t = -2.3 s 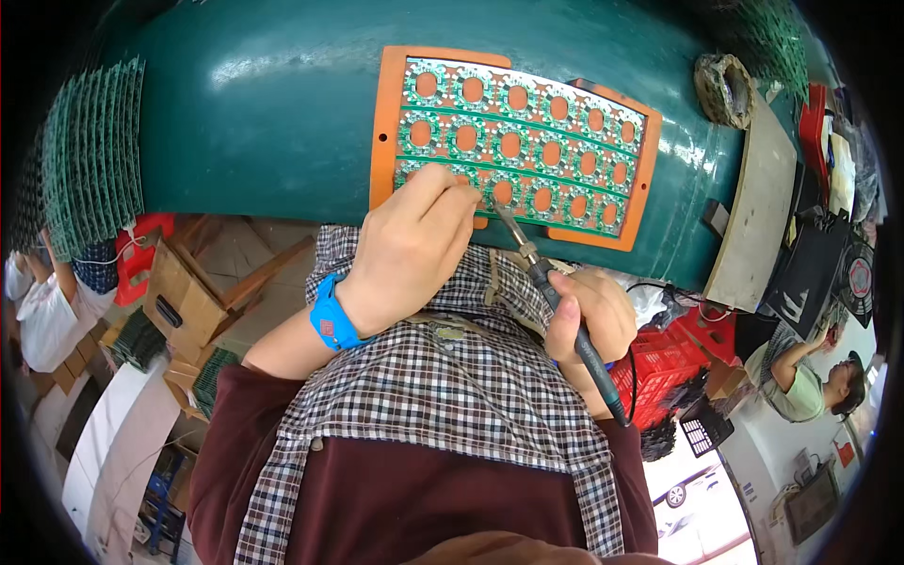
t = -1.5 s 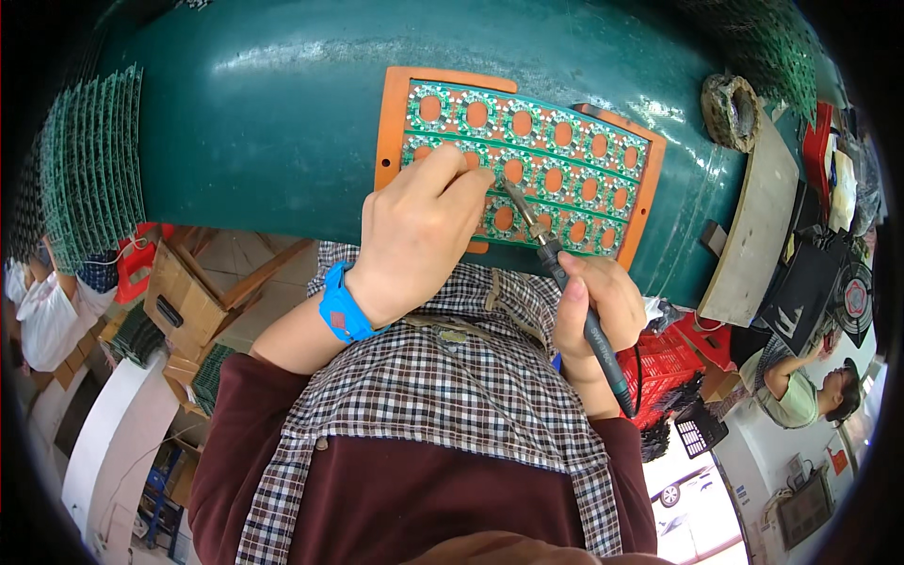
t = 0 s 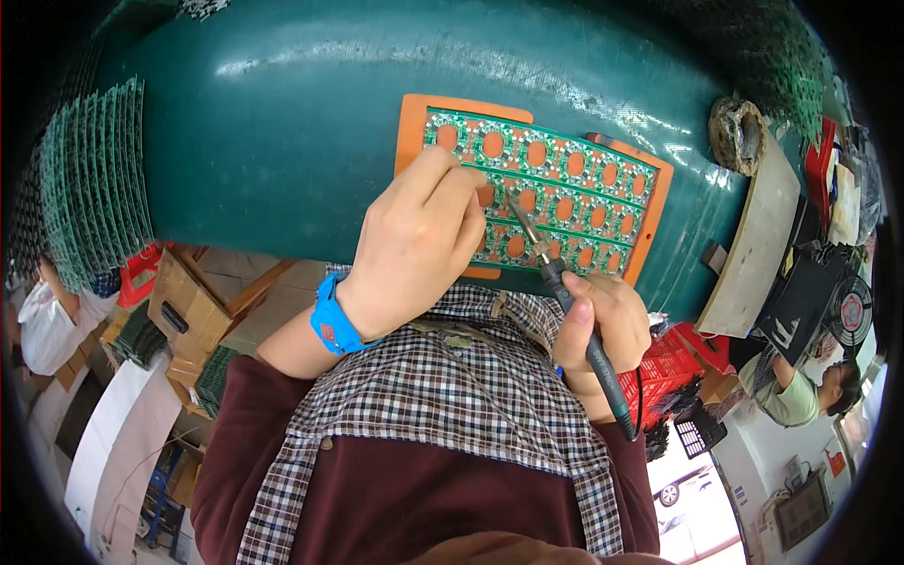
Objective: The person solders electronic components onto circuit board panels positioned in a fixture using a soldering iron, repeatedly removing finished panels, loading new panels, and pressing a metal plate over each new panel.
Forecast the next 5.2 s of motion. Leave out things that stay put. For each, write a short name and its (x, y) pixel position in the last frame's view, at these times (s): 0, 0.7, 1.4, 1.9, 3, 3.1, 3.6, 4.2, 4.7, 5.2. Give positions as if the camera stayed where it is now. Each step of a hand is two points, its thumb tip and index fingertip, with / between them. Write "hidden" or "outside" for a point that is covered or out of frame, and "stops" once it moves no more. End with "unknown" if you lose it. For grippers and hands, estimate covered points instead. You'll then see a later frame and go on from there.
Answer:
soldering iron with dark handle: (573, 314) (558, 325) (535, 343) (535, 360) (546, 341) (541, 335) (530, 335) (534, 370) (714, 255) (558, 298)
thin solder wire: (489, 181) (488, 206) (463, 231) (444, 232) (449, 192) (450, 193) (455, 208) (392, 187) (421, 166) (450, 148)
left hand: (467, 192)/(480, 178) (467, 221)/(480, 212) (450, 241)/(451, 236) (425, 247)/(427, 241) (431, 207)/(431, 200) (431, 204)/(437, 194) (440, 221)/(440, 213) (383, 195)/(382, 188) (318, 115)/(316, 101) (428, 170)/(432, 160)
right hand: (572, 292)/(574, 276) (554, 308)/(554, 294) (529, 322)/(529, 308) (533, 340)/(535, 329) (546, 329)/(551, 310) (538, 309)/(543, 289) (520, 307)/(524, 292) (533, 352)/(533, 339) (709, 223)/(740, 222) (549, 280)/(560, 253)

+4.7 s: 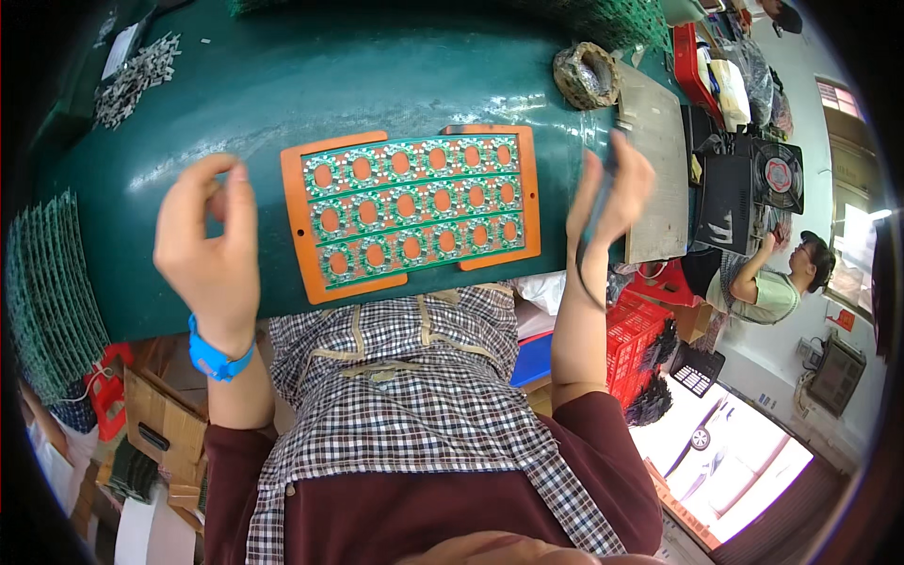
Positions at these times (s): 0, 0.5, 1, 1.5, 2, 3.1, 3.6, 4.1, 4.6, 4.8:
soldering iron with dark handle: (607, 177) (473, 263) (459, 262) (442, 262) (452, 285) (454, 329) (448, 343) (442, 330) (442, 315) (449, 327)
thin solder wire: (323, 197) (342, 175) (355, 182) (333, 174) (336, 208) (340, 252) (352, 263) (341, 259) (325, 244) (330, 245)
left hand: (231, 174)/(227, 163) (330, 199)/(331, 189) (341, 203)/(340, 192) (321, 195)/(323, 192) (322, 228)/(324, 217) (329, 272)/(328, 257) (334, 276)/(340, 262) (329, 275)/(328, 265) (309, 261)/(310, 249) (316, 264)/(314, 254)
right hand: (590, 153)/(616, 137) (460, 251)/(460, 224) (438, 247)/(439, 225) (423, 248)/(420, 224) (441, 273)/(436, 250) (444, 315)/(440, 296) (442, 326)/(434, 309) (428, 322)/(419, 304) (437, 306)/(428, 287) (439, 314)/(430, 298)

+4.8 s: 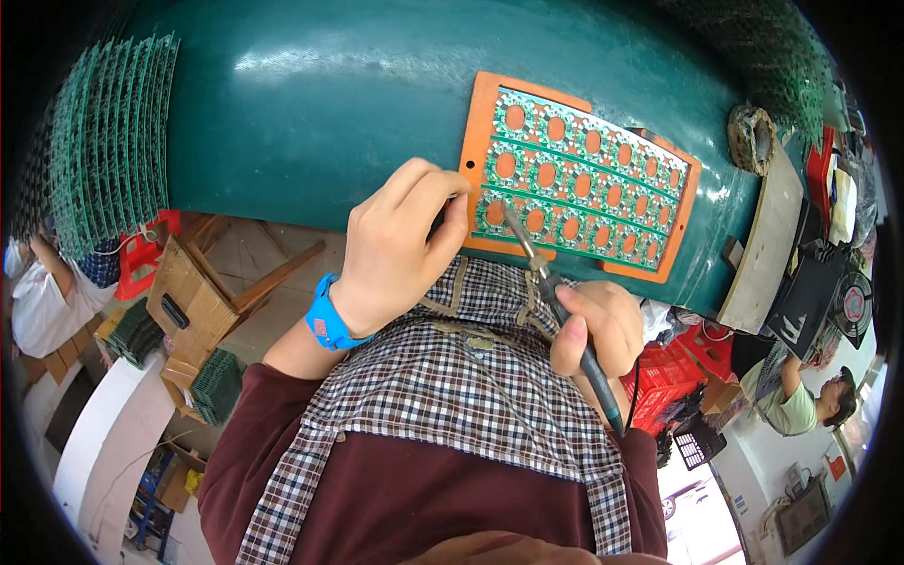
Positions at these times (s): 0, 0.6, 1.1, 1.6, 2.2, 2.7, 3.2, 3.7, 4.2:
soldering iron with dark handle: (568, 319) (550, 329) (562, 293) (583, 268) (563, 257) (740, 233) (823, 101) hidden (753, 231)
green circuit board panel: (588, 186) (588, 186) (588, 186) (588, 186) (588, 186) (579, 193) (593, 196) (54, 165) (107, 135)
thin solder wire: (473, 188) (469, 210) (476, 168) (457, 136) (489, 131) hidden hidden hidden hidden
left hand: (449, 202)/(454, 191) (450, 218)/(455, 208) (463, 179)/(464, 171) (451, 147)/(453, 135) (474, 141)/(478, 126) (467, 166)/(450, 170) (483, 173)/(472, 152) (70, 255)/(63, 265) (77, 226)/(79, 228)
right hand: (562, 303)/(561, 284) (548, 316)/(545, 297) (555, 267)/(554, 248) (570, 248)/(575, 228) (545, 227)/(549, 205) (734, 211)/(756, 202) unknown

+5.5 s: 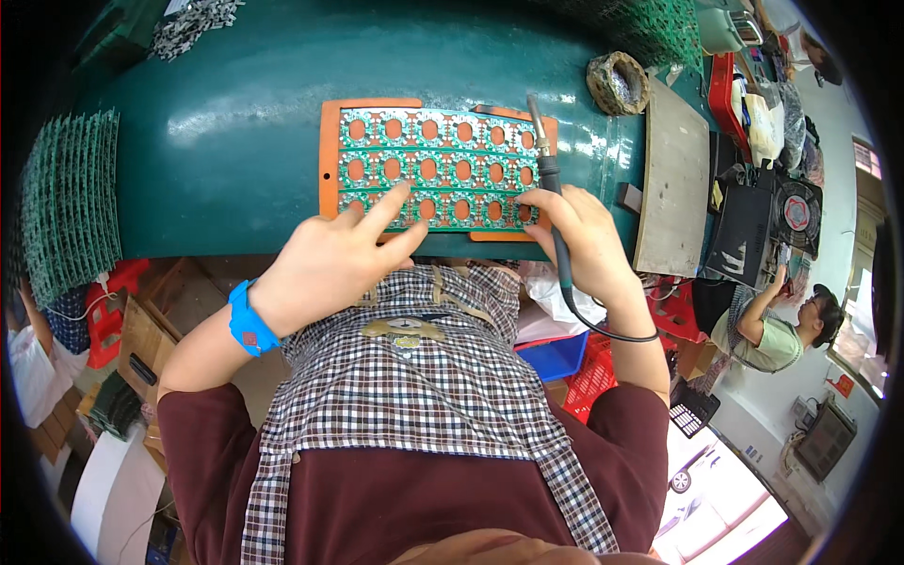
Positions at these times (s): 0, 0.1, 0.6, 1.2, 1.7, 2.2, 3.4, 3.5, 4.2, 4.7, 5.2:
soldering iron with dark handle: (551, 191) (551, 191) (537, 192) (629, 223) (614, 200) (597, 178) (666, 302) (673, 321) (594, 223) (587, 219) (595, 256)
grey metal plate: (674, 181) (674, 181) (674, 181) (674, 181) (686, 204) (441, 156) (666, 194) stops
thin solder wire: hidden hidden hidden hidden hidden hidden hidden hidden (513, 146) (513, 143) (511, 173)
left hand: (390, 260)/(413, 223) (390, 261)/(411, 226) (382, 256)/(413, 225) (342, 208)/(363, 184) (250, 186)/(258, 148) (300, 151)/(282, 104) unknown
right hand: (540, 229)/(528, 199) (537, 229)/(524, 201) (536, 225)/(520, 196) (610, 205)/(627, 193) (690, 288)/(689, 299) (581, 165)/(600, 155) (672, 279)/(683, 289) (674, 298)/(680, 298) (580, 206)/(585, 197) (577, 199)/(575, 191) (594, 236)/(587, 233)

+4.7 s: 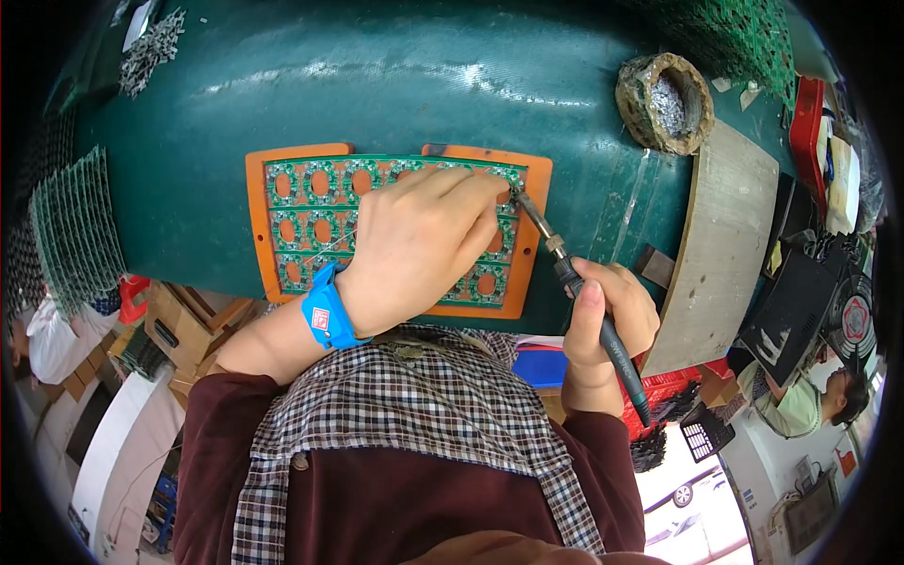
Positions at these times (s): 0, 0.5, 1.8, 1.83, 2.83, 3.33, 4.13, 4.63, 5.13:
soldering iron with dark handle: (585, 301) (582, 347) (579, 344) (579, 344) (560, 372) (563, 383) (548, 374) (557, 342) (566, 309)
thin solder wire: (508, 186) (499, 229) (502, 225) (502, 225) (501, 263) (491, 268) (484, 280) (490, 237) (493, 193)
left hand: (480, 201)/(500, 185) (479, 246)/(490, 230) (473, 255)/(489, 228) (474, 255)/(490, 227) (467, 292)/(489, 267) (463, 285)/(480, 270) (454, 296)/(464, 285) (463, 260)/(472, 243) (467, 211)/(478, 198)
right hand: (578, 273)/(579, 259) (586, 325)/(584, 314) (577, 317)/(579, 304) (575, 316)/(578, 303) (560, 354)/(561, 342) (562, 362)/(563, 348) (550, 355)/(550, 339) (554, 320)/(555, 303) (561, 283)/(564, 265)

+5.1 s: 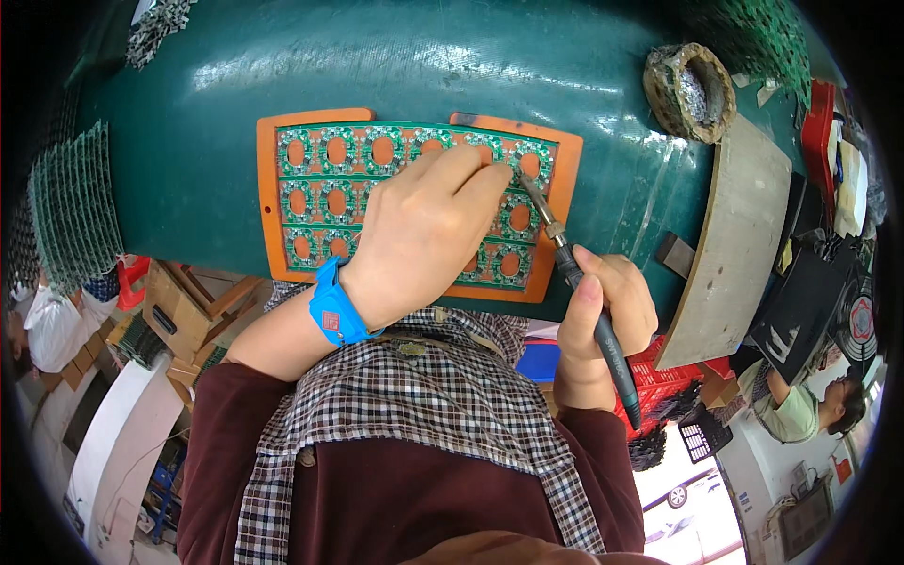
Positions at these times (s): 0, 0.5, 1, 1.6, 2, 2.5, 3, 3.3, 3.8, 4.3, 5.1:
soldering iron with dark handle: (586, 295) (571, 287) (556, 328) (568, 290) (559, 366) (546, 360) (537, 360) (552, 334) (568, 311) (557, 303) (533, 325)
thin solder wire: (511, 171) (493, 156) (488, 203) (475, 212) (476, 247) (483, 243) (467, 256) (464, 208) (459, 178) (472, 175) (451, 197)
left hand: (483, 189)/(496, 174) (472, 171)/(484, 155) (471, 223)/(471, 213) (447, 230)/(461, 215) (450, 259)/(466, 246) (448, 258)/(465, 244) (441, 263)/(449, 255) (441, 234)/(447, 222) (436, 207)/(445, 189) (437, 194)/(447, 176) (430, 217)/(440, 204)
right hand: (581, 267)/(584, 249) (559, 256)/(564, 239) (554, 307)/(553, 293) (553, 256)/(564, 238) (568, 356)/(563, 330) (549, 346)/(549, 331) (529, 341)/(531, 326) (549, 313)/(552, 297) (557, 291)/(562, 273) (546, 276)/(552, 256) (525, 301)/(525, 287)

